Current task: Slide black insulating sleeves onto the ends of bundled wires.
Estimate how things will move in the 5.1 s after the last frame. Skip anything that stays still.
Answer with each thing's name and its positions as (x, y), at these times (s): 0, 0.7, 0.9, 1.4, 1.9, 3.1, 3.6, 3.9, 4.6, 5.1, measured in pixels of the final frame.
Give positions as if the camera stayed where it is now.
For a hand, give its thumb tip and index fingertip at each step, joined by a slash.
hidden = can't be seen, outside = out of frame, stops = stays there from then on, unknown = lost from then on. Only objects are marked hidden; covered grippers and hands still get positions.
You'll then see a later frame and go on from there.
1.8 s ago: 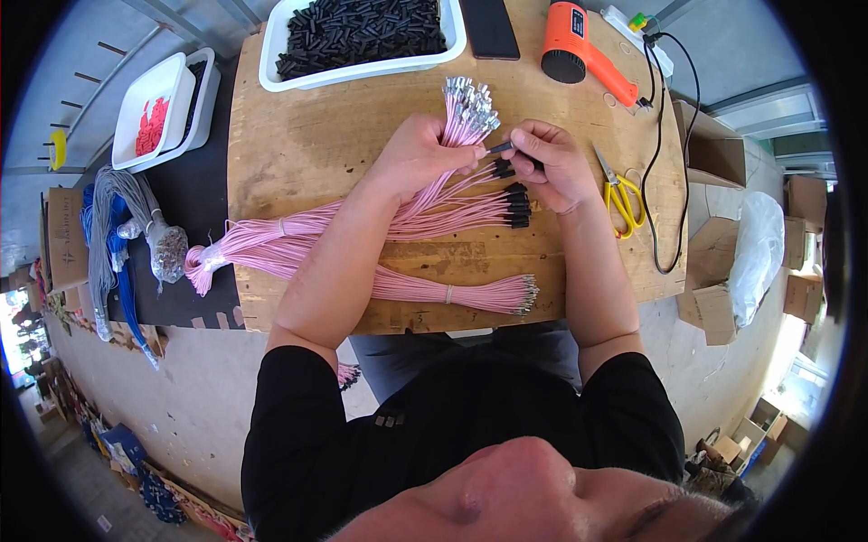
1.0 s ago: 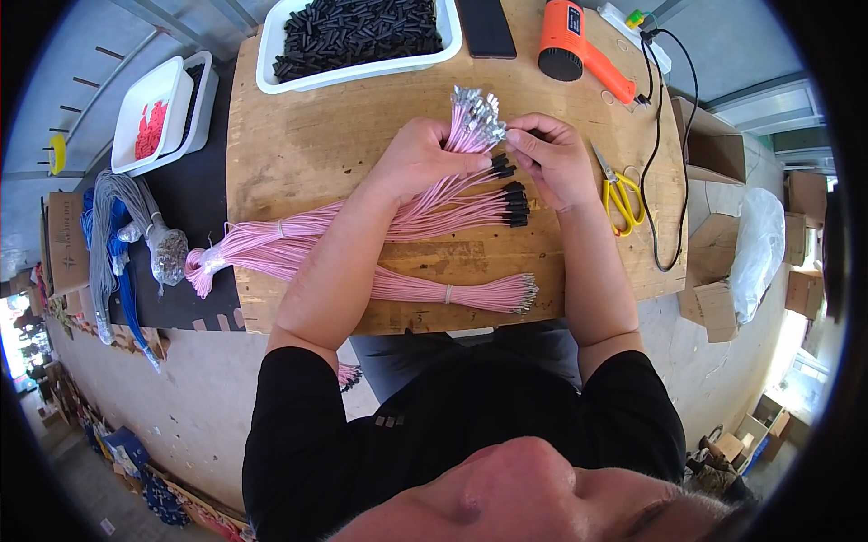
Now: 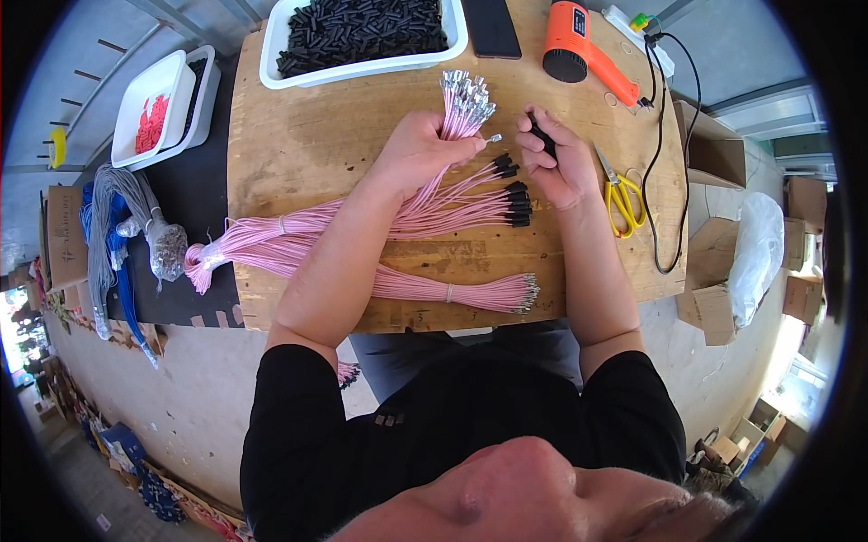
handful of black insulating sleeves: (544, 140) (532, 136) (534, 136) (537, 136) (544, 133) (537, 150) (526, 136) (526, 132) (529, 138) (529, 139)
black insulating sleeve: (533, 121) (503, 133) (501, 131) (499, 136) (508, 131) (502, 143) hidden hidden hidden hidden
left hand: (477, 147)/(472, 142) (475, 139)/(470, 139) (474, 142)/(471, 140) (478, 148)/(473, 145) (477, 146)/(474, 144) (482, 152)/(476, 149) (487, 155)/(486, 158) (480, 157)/(473, 152) (468, 146)/(462, 143) (456, 135)/(450, 133)
right hand: (543, 113)/(528, 109) (513, 135)/(507, 124) (509, 138)/(509, 127) (509, 137)/(508, 126) (519, 130)/(515, 123) (531, 120)/(516, 125) (508, 130)/(501, 117) (504, 131)/(503, 121) (498, 140)/(498, 135) (521, 113)/(508, 110)

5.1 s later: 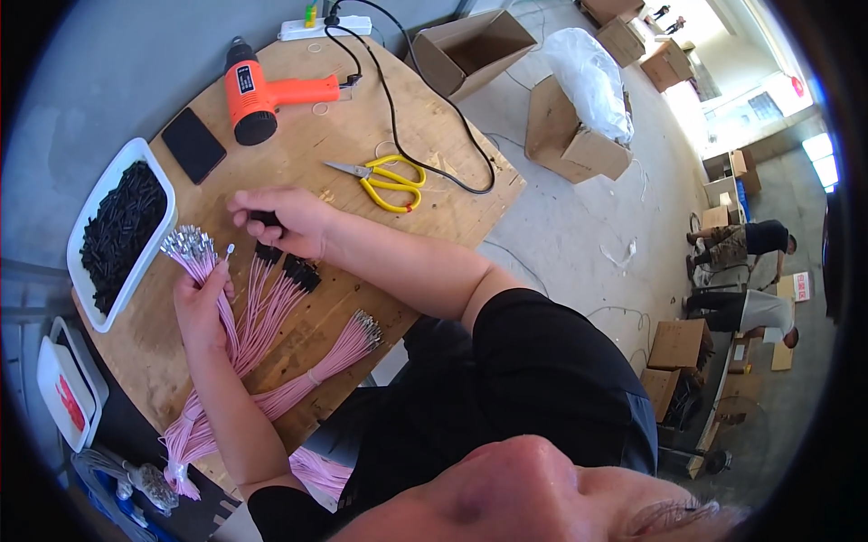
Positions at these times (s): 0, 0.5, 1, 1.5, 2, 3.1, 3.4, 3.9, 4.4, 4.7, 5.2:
left hand: (223, 263)/(221, 264) (221, 263)/(219, 263) (216, 268)/(211, 267) (225, 255)/(225, 259) (228, 255)/(228, 256) (233, 256)/(232, 257) stops
right hand: (242, 207)/(235, 213) (244, 196)/(238, 202) (238, 228)/(230, 221) (251, 227)/(243, 220) (254, 230)/(246, 220) (252, 228)/(243, 220) (252, 230)/(244, 222) (252, 201)/(247, 213) (250, 216)/(246, 227) (246, 220)/(242, 230) (249, 208)/(244, 209)

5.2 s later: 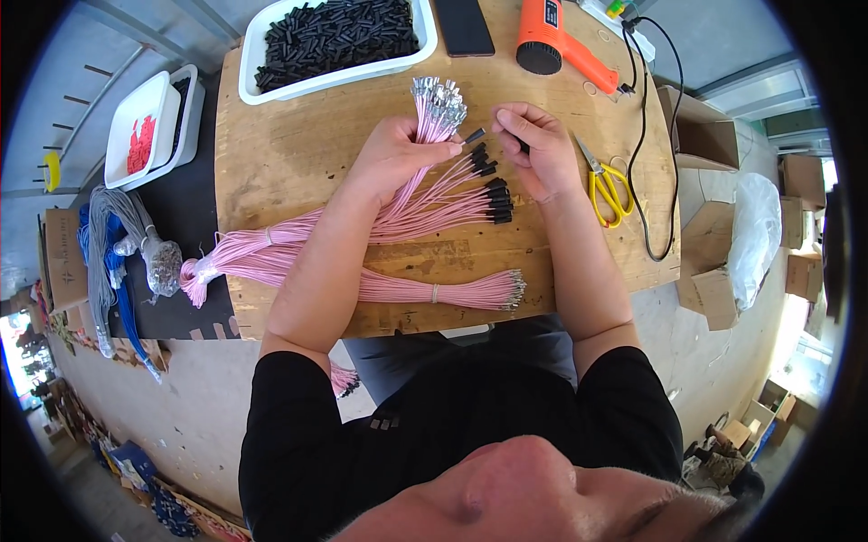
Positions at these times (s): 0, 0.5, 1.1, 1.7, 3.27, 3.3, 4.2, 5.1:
handful of black insulating sleeves: (522, 144) (507, 140) (521, 133) (519, 139) (515, 133) (515, 133) (516, 150) (511, 158)
right hand: (504, 114)/(494, 111) (476, 142)/(473, 134) (516, 109)/(500, 105) (515, 110)/(497, 108) (487, 135)/(481, 125) (486, 136)/(481, 126) (495, 120)/(484, 126) (485, 134)/(476, 138)

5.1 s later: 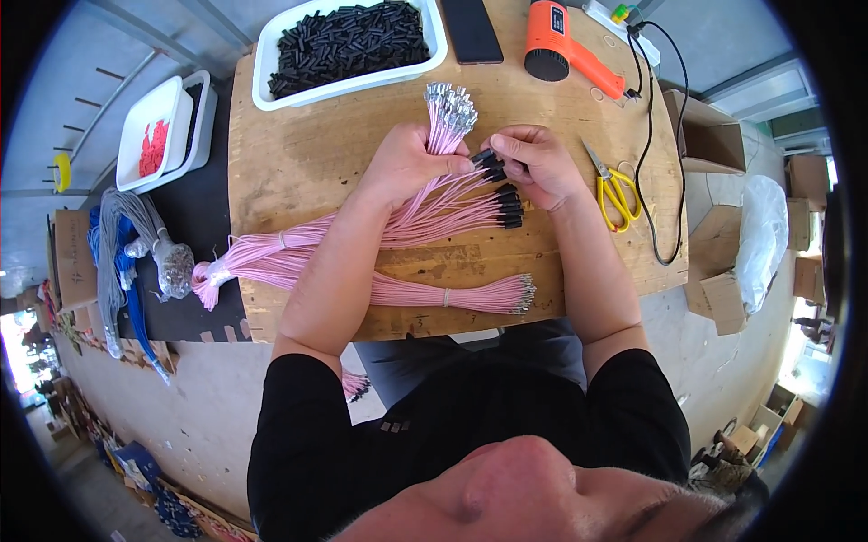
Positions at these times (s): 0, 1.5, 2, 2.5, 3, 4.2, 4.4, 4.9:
handful of black insulating sleeves: (521, 164) (514, 139) (514, 145) (526, 146) (516, 136) (520, 136) (523, 134) (512, 154)
left hand: (470, 167)/(461, 155) (462, 157)/(463, 152) (462, 155)/(460, 149) (455, 148)/(452, 144) (455, 145)/(451, 140) (459, 148)/(459, 143) stops
right hand: (495, 141)/(486, 144) (485, 136)/(477, 133) (481, 148)/(477, 141) (518, 116)/(506, 111) (497, 135)/(485, 121) (491, 134)/(487, 129) (497, 130)/(492, 126) (500, 125)/(487, 132)

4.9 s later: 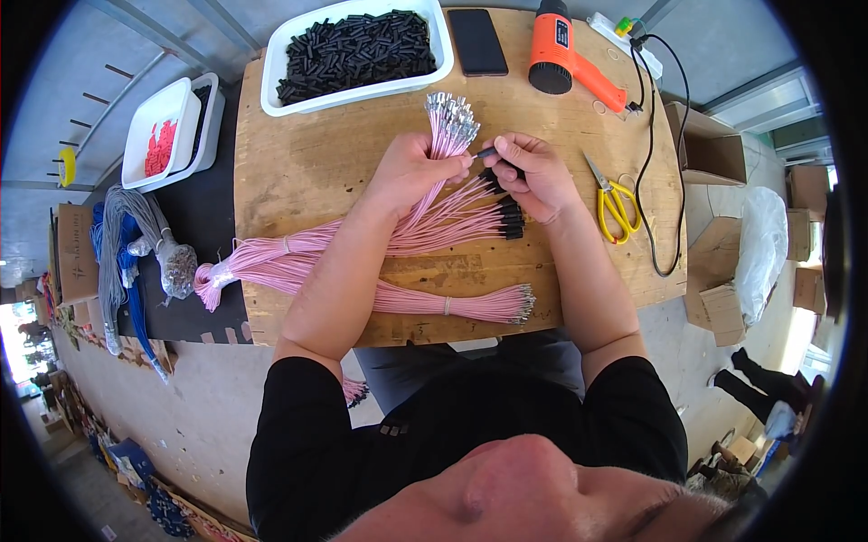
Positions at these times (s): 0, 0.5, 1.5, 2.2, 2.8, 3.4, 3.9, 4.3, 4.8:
bundle of pink wires with metal terminals: (420, 209) (421, 210) (420, 211) (419, 227) (424, 224) (417, 207) stops
handful of black insulating sleeves: (514, 167) (521, 167) (517, 154) hidden hidden hidden (521, 149) stops
right hand: (503, 138)/(491, 144) (506, 139)/(495, 143) (492, 158)/(489, 148) (515, 144)/(503, 140) (539, 124)/(524, 113) (505, 142)/(495, 130) (499, 156)/(502, 143) stops

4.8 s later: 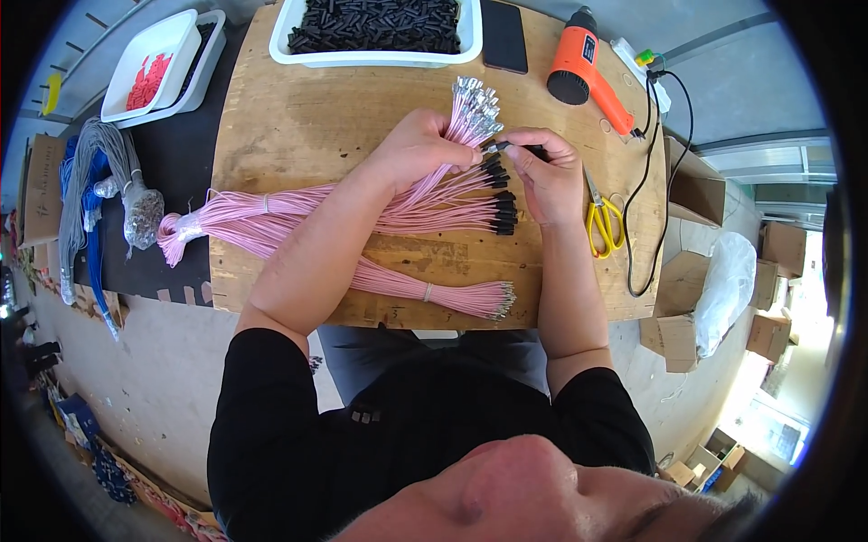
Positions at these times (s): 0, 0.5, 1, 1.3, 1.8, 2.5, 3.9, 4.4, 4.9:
handful of black insulating sleeves: (537, 152) (538, 153) (534, 164) (528, 166) (524, 172) (537, 165) (523, 159) (540, 162) (527, 150)
right hand: (509, 151)/(510, 137) (507, 153)/(509, 139) (525, 139)/(517, 134) (526, 136)/(511, 141) (516, 140)/(503, 144) (525, 132)/(519, 128) (495, 161)/(495, 152) (535, 134)/(524, 115) (511, 146)/(505, 130)

